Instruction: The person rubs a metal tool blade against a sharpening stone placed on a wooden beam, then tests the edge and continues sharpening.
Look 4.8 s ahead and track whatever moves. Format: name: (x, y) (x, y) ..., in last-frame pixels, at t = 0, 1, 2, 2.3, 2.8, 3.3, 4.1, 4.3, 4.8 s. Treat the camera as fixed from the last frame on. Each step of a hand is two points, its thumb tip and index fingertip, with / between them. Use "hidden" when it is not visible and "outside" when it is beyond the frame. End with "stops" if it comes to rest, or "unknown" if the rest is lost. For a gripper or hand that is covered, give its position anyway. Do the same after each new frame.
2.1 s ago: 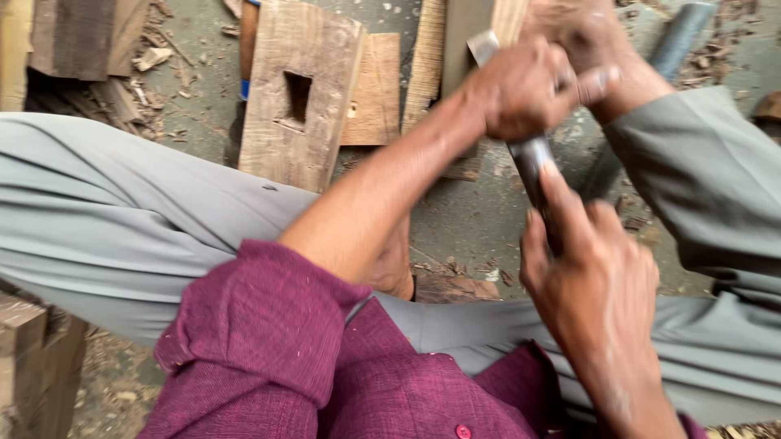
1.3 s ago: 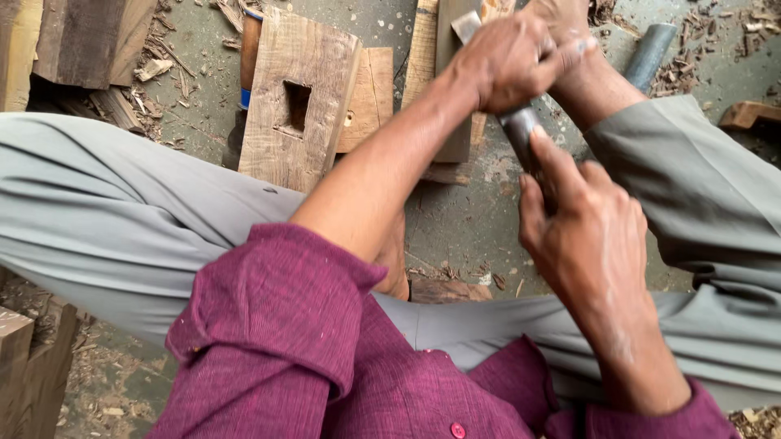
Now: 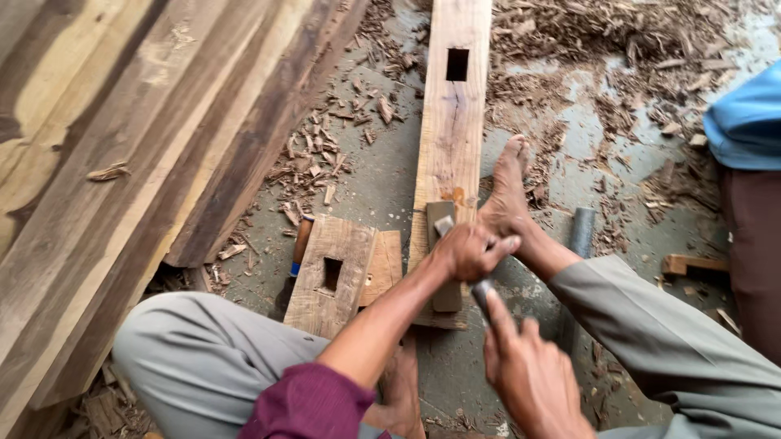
steel chisel with wooden handle: (481, 290) (480, 298) (479, 368) (485, 270) (495, 371) (494, 291) (491, 315) (492, 318) (498, 289)
left hand: (516, 247)/(478, 267) (518, 255)/(485, 274) (511, 318)/(484, 336) (517, 238)/(492, 253) (534, 333)/(510, 337) (421, 202)/(411, 200) (439, 264)/(399, 243) (440, 266)/(402, 245) (451, 237)/(402, 213)
right hand: (482, 336)/(502, 283) (492, 351)/(493, 295) (492, 420)/(488, 363) (491, 318)/(496, 271) (503, 434)/(511, 369) (482, 306)/(492, 293) (477, 316)/(489, 279) (479, 314)/(472, 271) (481, 295)/(468, 249)

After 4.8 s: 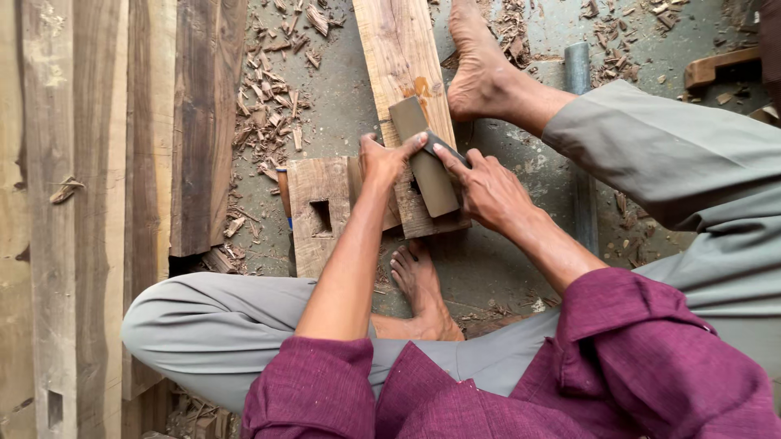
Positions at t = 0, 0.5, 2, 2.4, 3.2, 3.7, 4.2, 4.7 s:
steel chisel with wooden handle: (488, 178) (489, 186) (477, 142) (499, 218) (495, 220) (478, 163) (470, 135) (487, 213)
left hand: (424, 142)/(369, 137) (419, 157)/(373, 157) (409, 124)/(364, 127) (432, 198)/(382, 189) (429, 195)/(386, 189) (411, 142)/(375, 141) (405, 116)/(378, 124) (417, 184)/(385, 183)
right hand: (468, 190)/(438, 147) (466, 192)/(425, 156) (467, 150)/(412, 119) (493, 224)/(435, 192) (484, 229)/(430, 190) (458, 177)/(416, 140) (448, 150)/(409, 108) (471, 214)/(422, 177)

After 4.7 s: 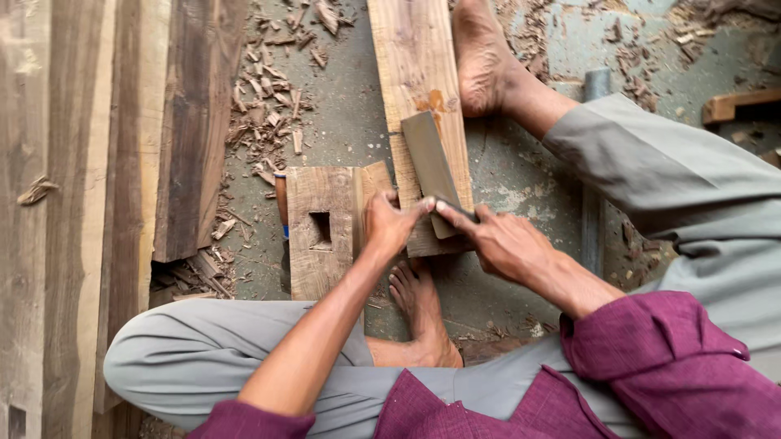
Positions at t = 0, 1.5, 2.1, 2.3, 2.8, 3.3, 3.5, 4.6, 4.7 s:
steel chisel with wooden handle: (503, 238) (504, 219) (508, 245) (497, 194) (507, 235) (486, 150) (499, 203) (497, 178) (493, 153)
left hand: (431, 199)/(396, 193) (439, 186)/(394, 173) (441, 214)/(394, 199) (431, 166)/(390, 161) (438, 201)/(393, 191) (423, 123)/(398, 137) (432, 174)/(392, 169) (431, 157)/(394, 159) (428, 133)/(393, 141)
right hand: (487, 239)/(440, 196) (493, 234)/(447, 186) (501, 257)/(448, 215) (486, 211)/(442, 167) (494, 241)/(444, 200) (463, 165)/(429, 125) (486, 212)/(440, 176) (489, 191)/(437, 157) (482, 164)/(432, 133)

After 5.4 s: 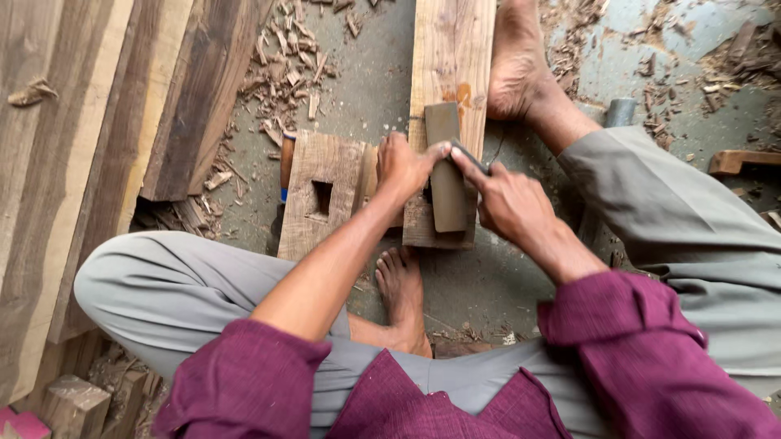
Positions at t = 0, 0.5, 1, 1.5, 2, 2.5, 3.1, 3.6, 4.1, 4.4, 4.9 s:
steel chisel with wooden handle: (505, 191) (506, 246) (503, 169) (501, 214) (488, 228) (499, 158) (494, 186) (496, 234) (497, 168) (493, 242) (485, 180)
left hand: (447, 150)/(405, 146) (446, 200)/(395, 176) (453, 124)/(402, 108) (444, 176)/(403, 168) (445, 194)/(399, 178) (452, 127)/(404, 123) (442, 149)/(400, 141) (438, 193)/(399, 176) (442, 128)/(403, 121) (437, 196)/(397, 177) (429, 137)/(400, 126)
right hand: (494, 199)/(457, 150) (493, 249)/(457, 200) (492, 184)/(459, 126) (493, 220)/(452, 173) (462, 217)/(420, 172) (468, 160)/(427, 107) (486, 198)/(448, 146) (489, 245)/(449, 194) (486, 180)/(448, 128) (480, 248)/(446, 196) (471, 192)/(440, 136)

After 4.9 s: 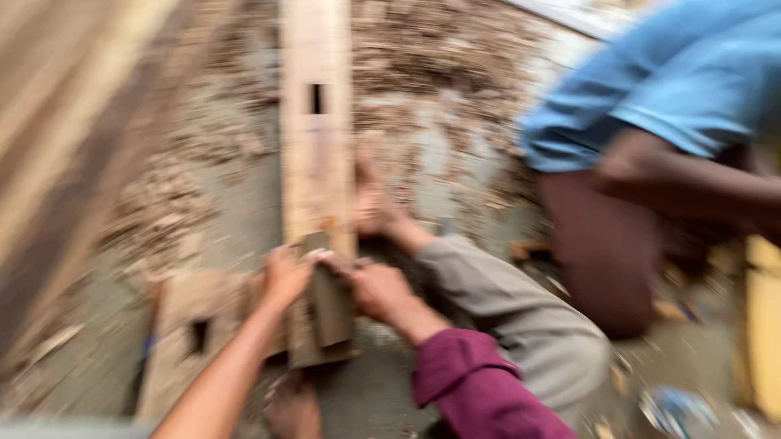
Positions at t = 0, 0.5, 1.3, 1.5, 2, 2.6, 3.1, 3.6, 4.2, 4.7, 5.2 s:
steel chisel with wooden handle: (369, 284) (373, 298) (376, 307) (374, 292) (380, 312) (373, 310) (371, 297) (369, 295) (379, 321) (376, 302) (375, 271)
left hand: (317, 253)/(290, 246) (320, 270)/(297, 269) (325, 279)/(286, 269) (323, 262)/(284, 249) (325, 284)/(289, 273) (321, 284)/(296, 276) (319, 270)/(290, 260) (318, 267)/(302, 266) (322, 296)/(287, 282) (324, 278)/(284, 263) (323, 252)/(294, 252)
right hand: (357, 296)/(324, 253) (360, 320)/(327, 266) (364, 315)/(328, 276) (358, 303)/(326, 260) (366, 319)/(331, 281) (351, 330)/(329, 280) (360, 312)/(329, 266) (358, 311)/(326, 263) (367, 329)/(326, 291) (367, 311)/(330, 273) (366, 281)/(330, 247)

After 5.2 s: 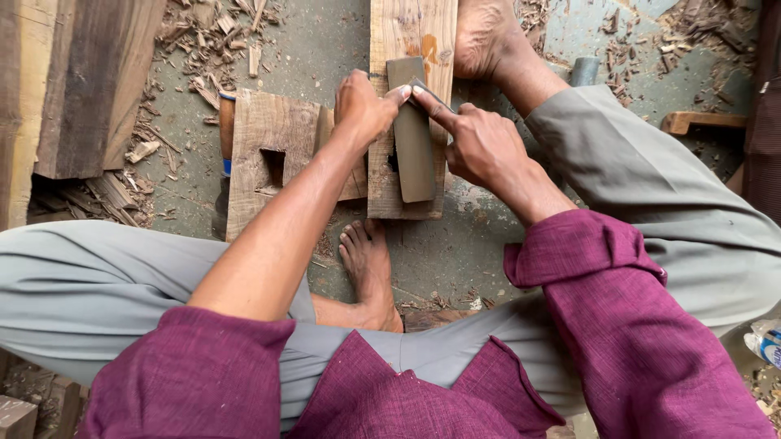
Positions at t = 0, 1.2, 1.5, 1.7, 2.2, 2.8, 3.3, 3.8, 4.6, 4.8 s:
steel chisel with wooden handle: (473, 132) (475, 222) (475, 155) (477, 156) (481, 187) (484, 203) (491, 199) (499, 191) (460, 200) (469, 198)
left hand: (409, 99)/(371, 95) (408, 181)/(361, 156) (411, 116)/(369, 102) (411, 114)/(376, 104) (415, 142)/(363, 123) (237, 137)/(238, 141) (297, 172)/(290, 158) (489, 245)/(463, 211) (493, 214)/(478, 228) (491, 211)/(460, 226)
right hand: (462, 144)/(421, 91) (461, 229)/(419, 176) (462, 169)/(420, 112) (465, 168)/(423, 114) (470, 197)/(442, 136) (492, 205)/(487, 131) (491, 197)/(477, 185) (501, 186)/(495, 165) (482, 273)/(499, 221) (492, 259)/(505, 211)

